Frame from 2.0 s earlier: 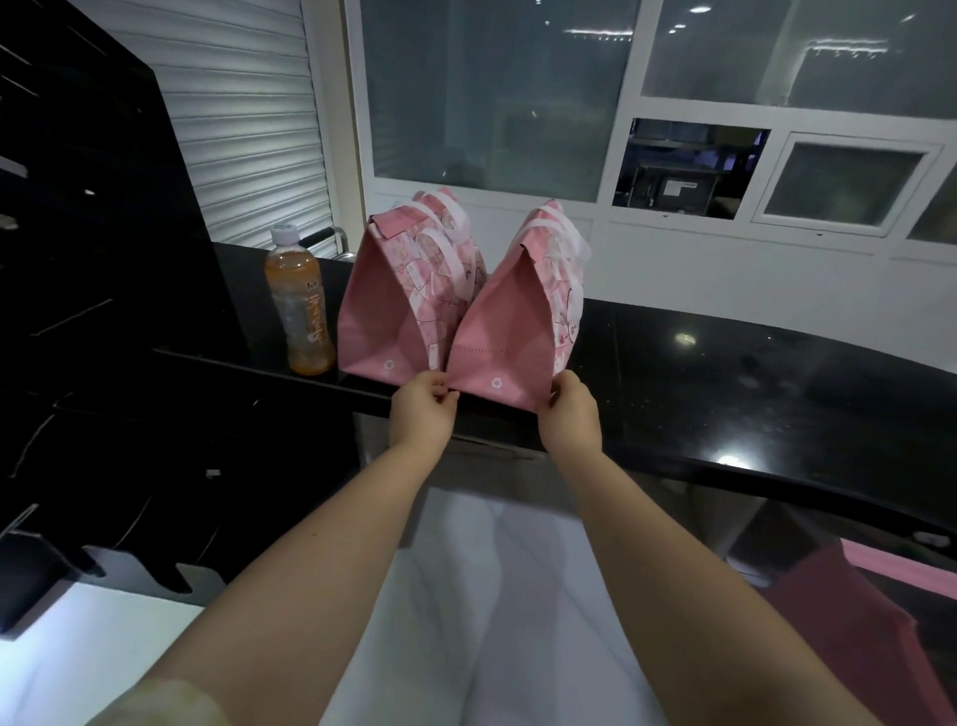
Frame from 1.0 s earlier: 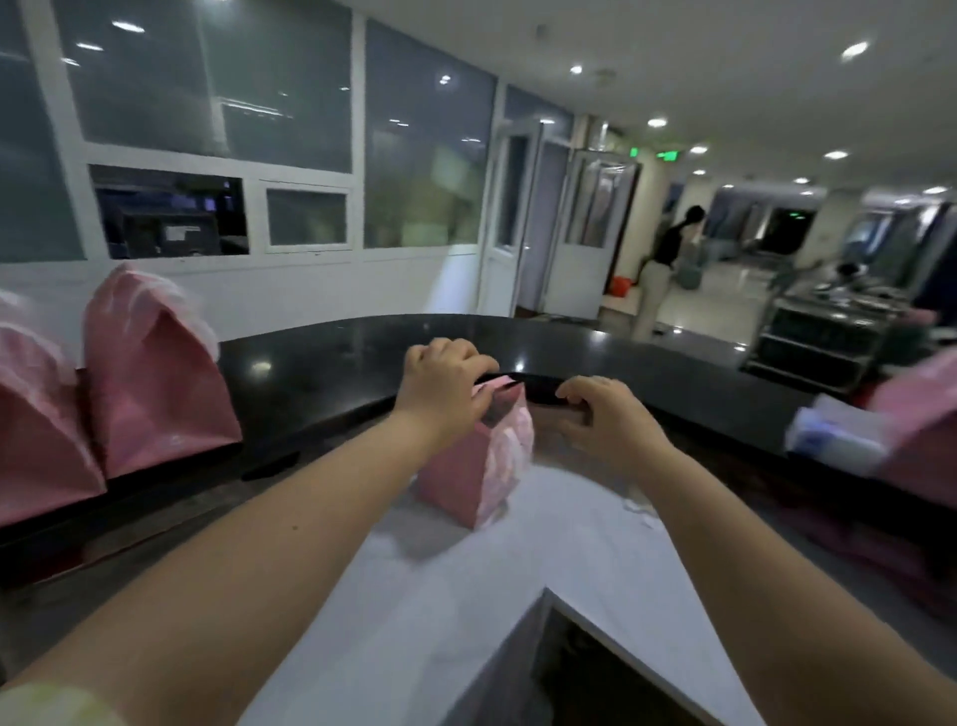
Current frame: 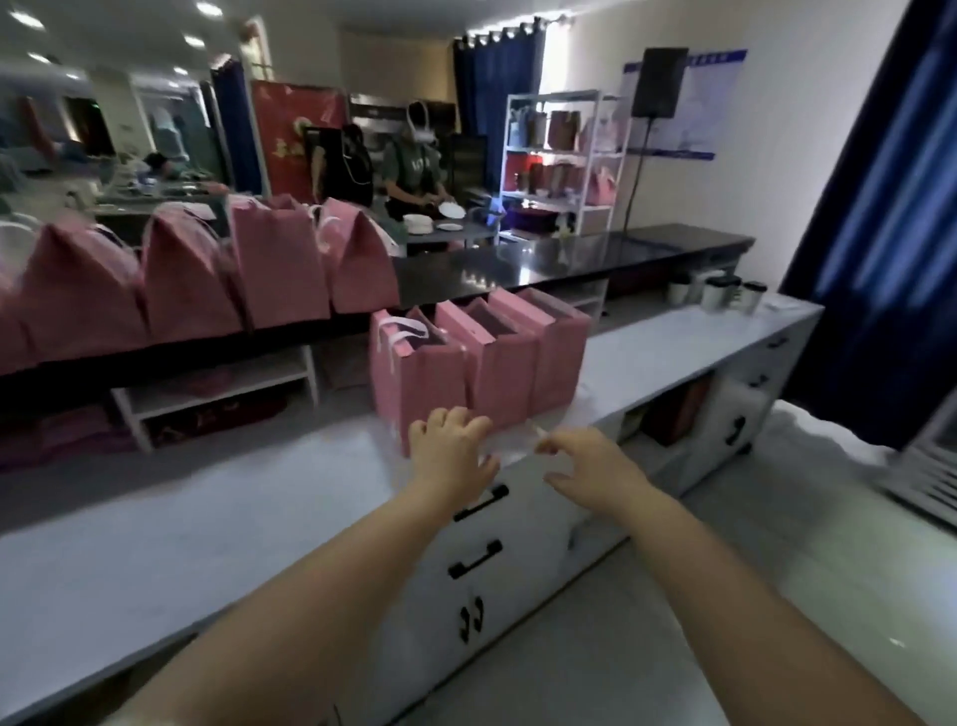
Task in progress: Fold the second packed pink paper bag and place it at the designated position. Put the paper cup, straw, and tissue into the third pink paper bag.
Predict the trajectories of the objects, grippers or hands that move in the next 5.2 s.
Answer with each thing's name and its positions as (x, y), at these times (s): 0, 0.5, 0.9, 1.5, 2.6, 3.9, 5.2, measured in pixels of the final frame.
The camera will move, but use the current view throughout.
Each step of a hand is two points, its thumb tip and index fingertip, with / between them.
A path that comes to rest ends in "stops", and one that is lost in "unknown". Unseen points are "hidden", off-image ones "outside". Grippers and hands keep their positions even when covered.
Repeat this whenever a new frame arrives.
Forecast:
pink cat-print bag with white handles: (544, 347) (544, 347) (544, 347) (544, 347) (618, 333) (682, 343) (736, 289)
left hand: (497, 452)/(490, 426) (639, 466)/(634, 451) (660, 344)/(658, 334) (593, 315)/(583, 310) (594, 321)/(592, 304) (638, 332)/(646, 322) (712, 282)/(714, 273)
right hand: (547, 473)/(538, 448) (656, 475)/(650, 454) (674, 377)/(672, 362) (610, 320)/(600, 313) (643, 327)/(641, 302) (731, 346)/(728, 335) (777, 284)/(776, 276)

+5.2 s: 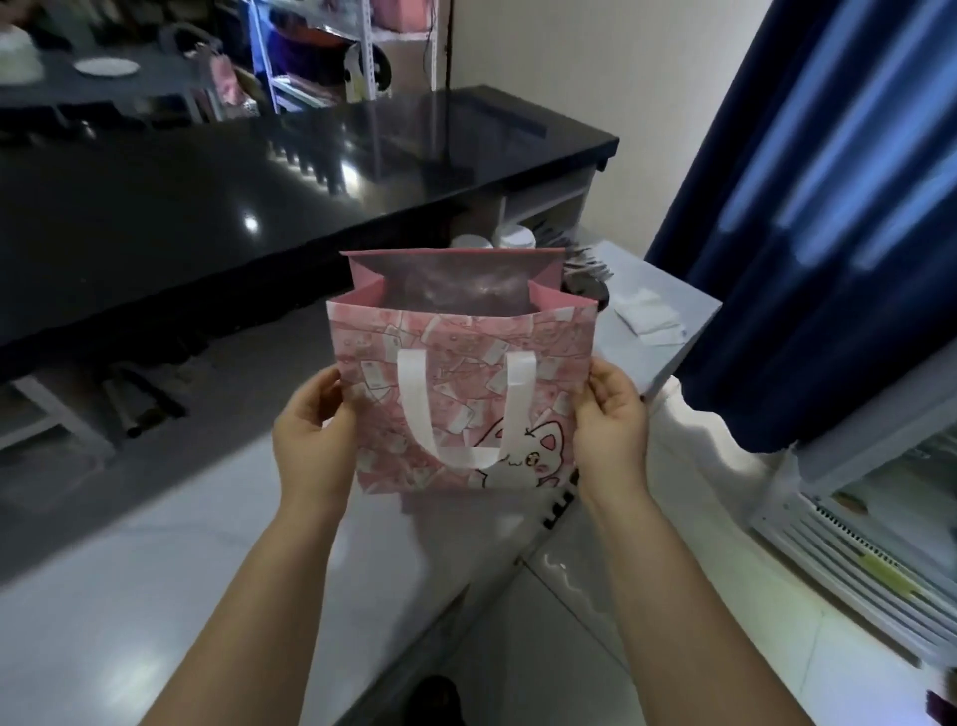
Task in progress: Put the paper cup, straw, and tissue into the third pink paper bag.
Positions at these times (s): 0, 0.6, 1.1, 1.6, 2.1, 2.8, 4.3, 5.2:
pink cat-print bag with white handles: (461, 382) (399, 338) (413, 340) (419, 327) (413, 343) (421, 341) (377, 354) (377, 354)
white paper cup with black lid: (414, 294) (414, 294) (414, 294) (409, 301) (463, 161) (346, 362) (361, 357) (361, 357)
white paper cup with black lid: (496, 295) (496, 295) (496, 295) (496, 295) (496, 295) (496, 295) (496, 295) (487, 317)
left hand: (358, 384)/(352, 359) (296, 338)/(318, 335) (333, 348)/(329, 316) (369, 319)/(353, 320) (396, 348)/(340, 293) (426, 396)/(326, 285) (494, 262)/(474, 243) (497, 230)/(481, 215)
right hand: (573, 380)/(569, 358) (480, 333)/(457, 300) (466, 278)/(447, 259) (415, 309)/(393, 277) (471, 176)/(461, 85) (362, 383)/(287, 332) (525, 262)/(511, 245) (487, 316)/(477, 267)

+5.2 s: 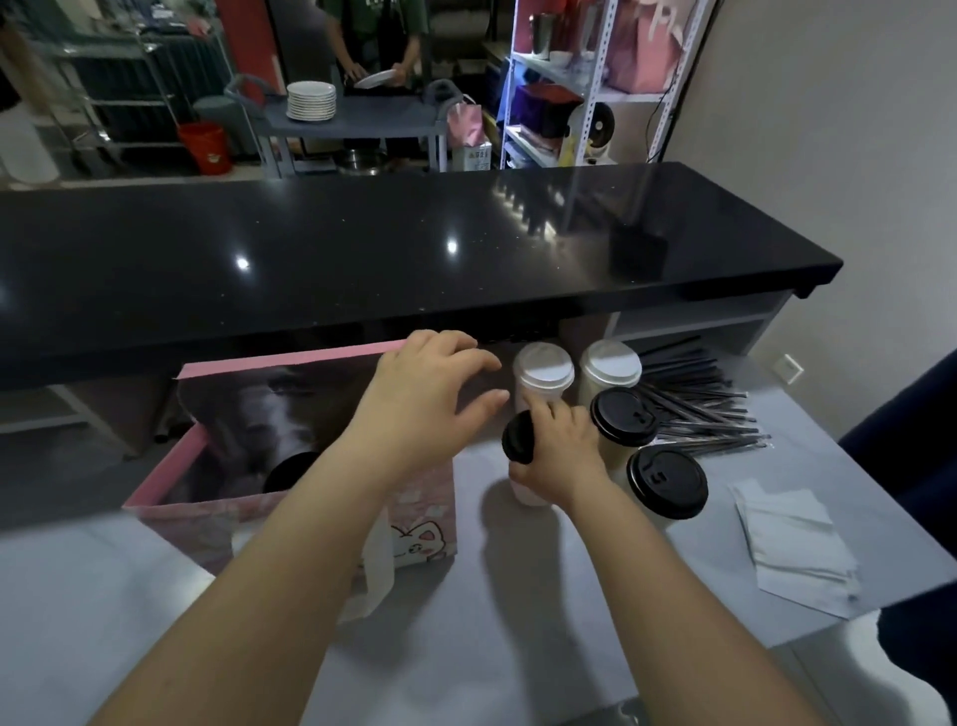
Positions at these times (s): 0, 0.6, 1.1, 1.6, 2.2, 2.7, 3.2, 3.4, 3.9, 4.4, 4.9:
pink cat-print bag with white handles: (292, 486) (339, 496) (361, 488) (367, 493) (381, 487) (342, 483) stops
white paper cup with black lid: (526, 457) (388, 320) (395, 440) (376, 474) hidden hidden (368, 473) (368, 473) hidden hidden hidden
left hand: (500, 388)/(499, 356) (306, 485)/(277, 343) (335, 565)/(292, 372) (338, 551)/(295, 375) (347, 556)/(292, 397) (332, 478)/(330, 412) (513, 523)/(529, 475) (585, 567)/(603, 521) (618, 520)/(626, 495) (690, 391)/(681, 374) (684, 382)/(673, 362)
right hand: (512, 463)/(529, 395) (389, 345)/(409, 219) (394, 479)/(365, 396) (377, 499)/(354, 427) (340, 507)/(359, 431) (350, 450)/(347, 423) (533, 526)/(532, 487) (619, 599)/(625, 561) (698, 557)/(703, 533) (748, 435)/(733, 418) (693, 418)/(691, 406)

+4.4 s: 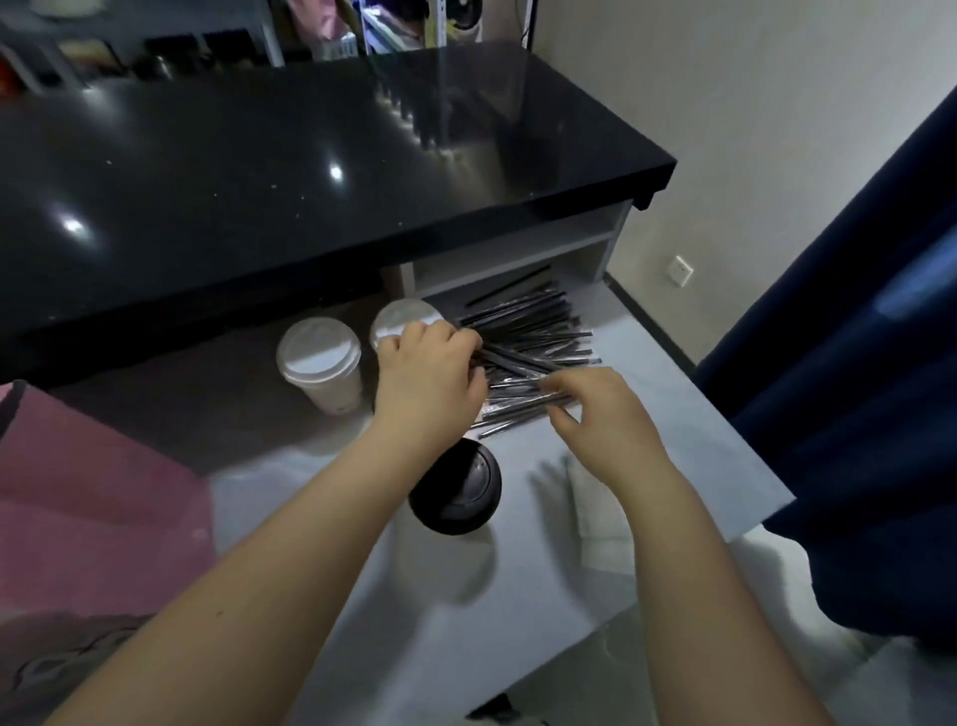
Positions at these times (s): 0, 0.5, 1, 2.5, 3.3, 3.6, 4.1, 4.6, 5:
pink cat-print bag with white handles: (90, 546) (90, 546) (90, 546) (118, 534) (96, 534) stops
wrapped black straws: (519, 364) (505, 359) (511, 350) outside hidden hidden hidden hidden hidden
white tissue: (600, 501) (600, 501) (600, 501) (600, 501) (600, 501) (600, 501) (600, 501) (600, 501) (617, 485)
left hand: (478, 363)/(474, 341) (483, 348)/(473, 322) (476, 352)/(470, 324) outside outside outside (518, 454)/(516, 407) (598, 518)/(592, 473) (587, 509)/(579, 466)
right hand: (554, 405)/(540, 385) (529, 373)/(529, 356) (552, 351)/(554, 354) outside outside (114, 473)/(108, 430) (590, 436)/(584, 405) (642, 497)/(636, 465) (630, 488)/(634, 483)

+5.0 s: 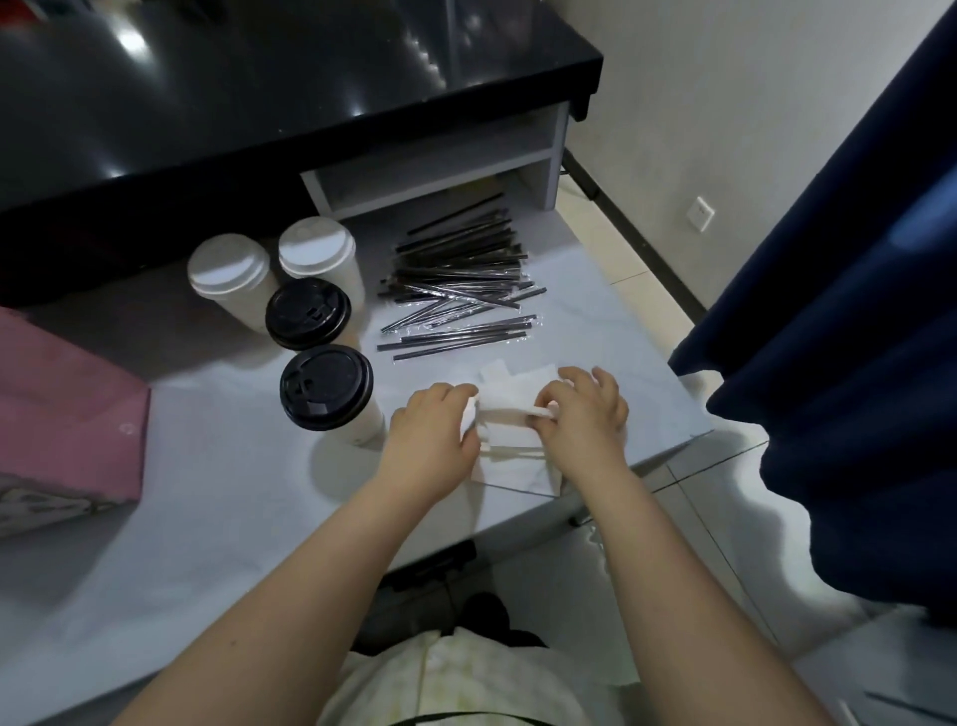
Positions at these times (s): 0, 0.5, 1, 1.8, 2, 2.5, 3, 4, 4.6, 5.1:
pink cat-print bag with white handles: (66, 427) (66, 427) (66, 427) (66, 427) (84, 427) (49, 428) (81, 421) (77, 457) (61, 461) (59, 457)
white tissue: (514, 407) (520, 356) (248, 311) outside outside outside hidden hidden hidden hidden
left hand: (470, 425)/(473, 386) (438, 349)/(441, 297) (168, 334)/(131, 278) outside outside outside outside outside outside outside
right hand: (535, 413)/(540, 408) (538, 350)/(547, 322) (312, 310)/(259, 285) outside outside outside outside outside outside outside

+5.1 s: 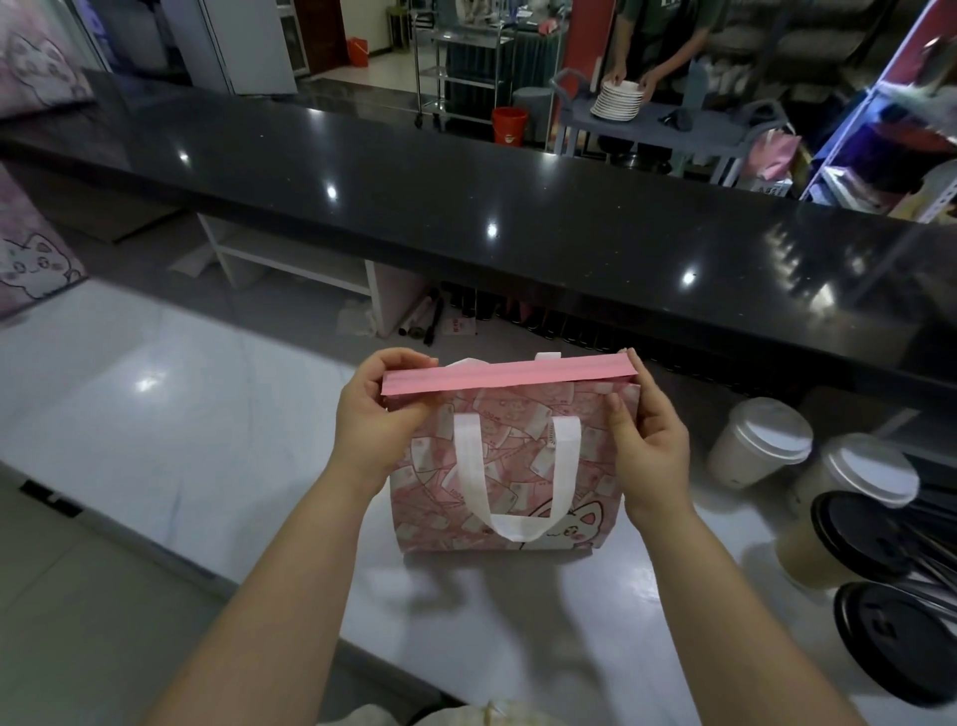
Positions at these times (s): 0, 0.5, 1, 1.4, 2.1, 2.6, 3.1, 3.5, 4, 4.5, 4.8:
pink cat-print bag with white handles: (508, 457) (504, 467) (504, 468) (503, 467) (504, 473) (504, 478) (505, 476) (508, 474) (501, 470) (497, 458) (495, 451)
left hand: (443, 397)/(429, 360) (433, 399)/(430, 377) (399, 403)/(410, 395) (395, 405)/(416, 399) (435, 398)/(434, 382) (516, 400)/(514, 387) (492, 396)/(505, 396) (477, 393)/(488, 392) (434, 386)/(434, 385) (399, 379)/(404, 371) (408, 445)/(372, 403)
right hand: (607, 396)/(628, 354) (599, 400)/(615, 384) (602, 412)/(617, 359) (605, 421)/(598, 399) (598, 400)/(599, 396) (540, 399)/(538, 386) (547, 402)/(546, 407) (577, 396)/(560, 394) (581, 386)/(564, 387) (602, 382)/(585, 373) (577, 455)/(607, 406)

